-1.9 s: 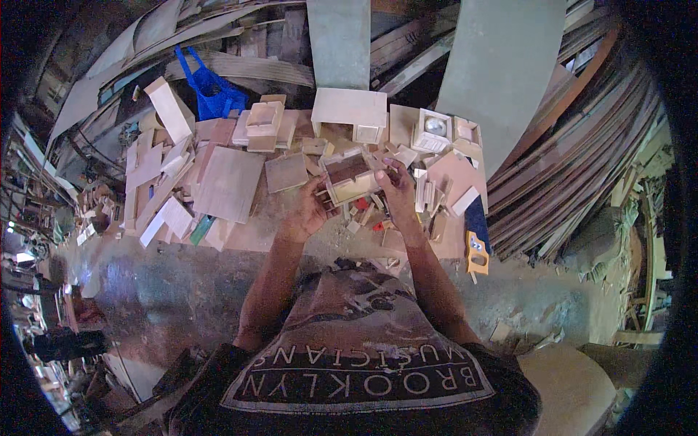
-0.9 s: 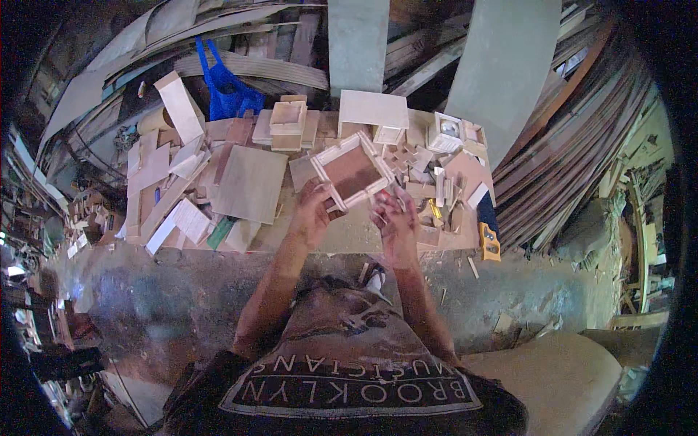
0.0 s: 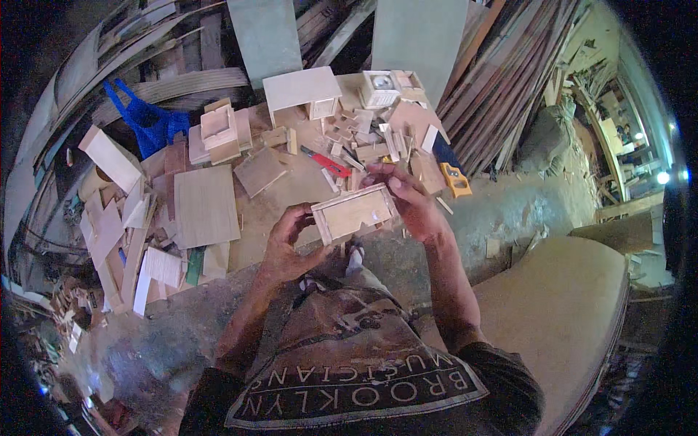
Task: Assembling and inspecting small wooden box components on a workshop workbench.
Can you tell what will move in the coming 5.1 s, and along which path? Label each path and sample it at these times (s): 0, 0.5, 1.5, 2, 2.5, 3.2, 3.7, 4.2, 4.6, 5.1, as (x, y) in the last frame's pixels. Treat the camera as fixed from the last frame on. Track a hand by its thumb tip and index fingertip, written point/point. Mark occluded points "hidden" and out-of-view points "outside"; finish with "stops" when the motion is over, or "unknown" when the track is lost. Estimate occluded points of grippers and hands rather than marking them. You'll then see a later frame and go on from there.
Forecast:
small wooden box with framed rim and brown bottom: (354, 214) (377, 186) (389, 175) (363, 176) (350, 177) (424, 91) (405, 82) (397, 84) (400, 83) (408, 75)
left hand: (330, 247)/(318, 209) (357, 221)/(342, 186) (368, 186)/(362, 178) (344, 180)/(342, 179) (331, 184)/(332, 183) (412, 93)/(406, 95) (392, 82)/(393, 86) (387, 84)/(384, 91) (394, 82)/(390, 86) (404, 126)/(401, 123)
right hand: (398, 182)/(376, 166) (404, 161)/(395, 147) (438, 164)/(440, 150) (401, 182)/(396, 178) (381, 176)/(377, 170) (444, 97)/(437, 95) (424, 84)/(419, 84) (415, 87)/(412, 88) (419, 90)/(419, 88) (435, 101)/(429, 100)

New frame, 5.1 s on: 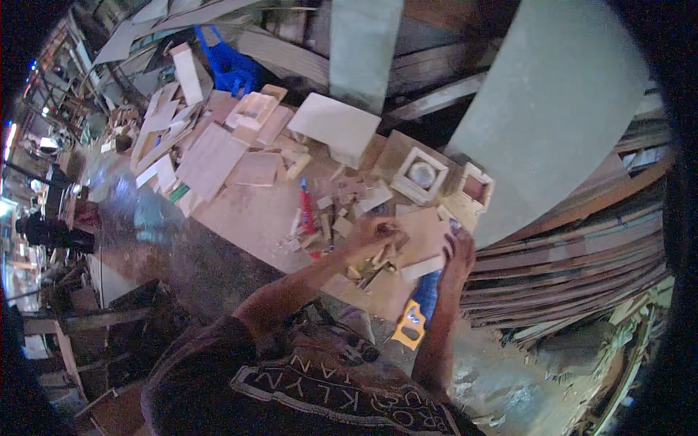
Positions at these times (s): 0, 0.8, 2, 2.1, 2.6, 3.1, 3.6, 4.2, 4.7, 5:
left hand: (395, 235)/(398, 229) (170, 256)/(173, 252) (166, 200)/(170, 195) (162, 199)/(166, 195) (170, 189)/(177, 182) (172, 206)/(179, 196) (169, 196)/(177, 190) (167, 199)/(174, 193) (173, 203)/(178, 195) (188, 199)/(192, 195)
right hand: (459, 237)/(459, 230) (331, 288)/(322, 276) (325, 273)/(317, 256) (324, 268)/(318, 251) (311, 274)/(311, 262) (319, 265)/(320, 256) (315, 275)/(316, 270) (299, 272)/(290, 271) (300, 287)/(303, 279) (293, 281)/(301, 278)

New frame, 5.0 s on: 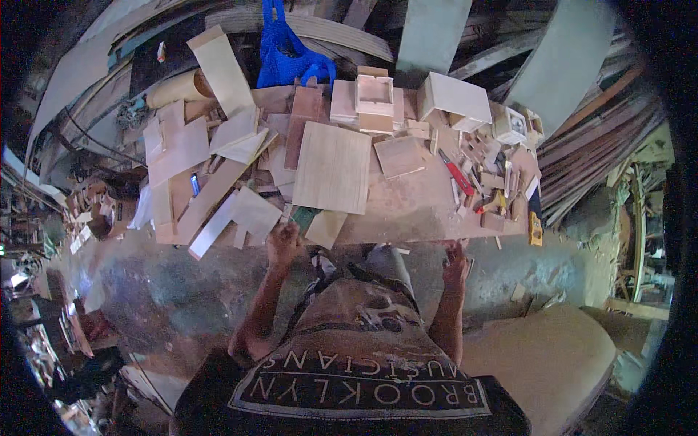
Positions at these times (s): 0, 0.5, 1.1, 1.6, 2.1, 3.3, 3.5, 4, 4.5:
small flat plywood panel: (399, 156) (399, 156) (399, 156) (399, 156) (399, 156) (399, 156) (399, 156) (390, 158) (400, 210)
left hand: (300, 231)/(297, 225) (322, 204)/(314, 199) (335, 161)/(328, 156) (343, 107)/(341, 104) (357, 106)/(350, 106) (358, 101)/(356, 103) (345, 110)/(342, 111) (374, 173)/(363, 160) (382, 217)/(377, 211)
right hand: (459, 245)/(455, 241) (420, 186)/(419, 181) (437, 182)/(436, 178) (405, 132)/(406, 125) (388, 114)/(388, 111) (428, 191)/(416, 186) (426, 207)/(423, 206) (407, 170)/(414, 164) (423, 210)/(420, 204)

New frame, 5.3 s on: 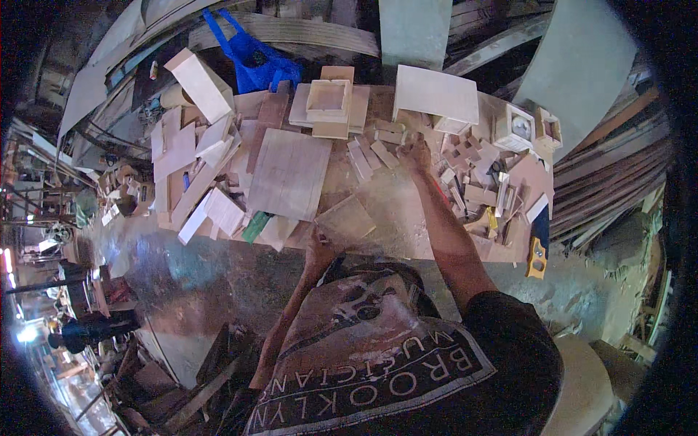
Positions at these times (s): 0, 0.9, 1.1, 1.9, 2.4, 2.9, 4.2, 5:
small flat plywood panel: (346, 221) (354, 217) (354, 217) (354, 217) (354, 217) (354, 217) (355, 233) (338, 220)
red utility knife: (441, 193) (441, 193) (441, 193) (441, 193) (441, 193) (441, 193) (393, 230) (345, 255)
left hand: (337, 242)/(321, 225) (347, 236)/(338, 211) (346, 238)/(338, 213) (340, 236)/(336, 211) (345, 237)/(337, 212) (343, 235)/(335, 206) (345, 220)/(339, 215) (338, 219)/(333, 213)
right hand: (401, 146)/(418, 132) (409, 137)/(406, 129) (401, 138)/(399, 126) (405, 163)/(413, 133) (391, 170)/(395, 156) (407, 185)/(413, 175) (379, 240)/(383, 232) (344, 263)/(350, 263)

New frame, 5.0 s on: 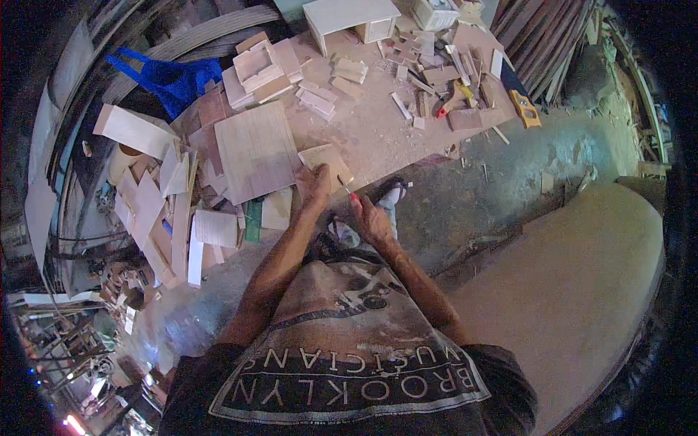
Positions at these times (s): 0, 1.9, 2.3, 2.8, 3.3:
red utility knife: (352, 196) (352, 174) (341, 175) (352, 179) (349, 176)
right hand: (356, 206)/(361, 204) (360, 195)/(361, 186) (348, 192)/(356, 192) (352, 186)/(359, 193) (352, 190)/(359, 201)

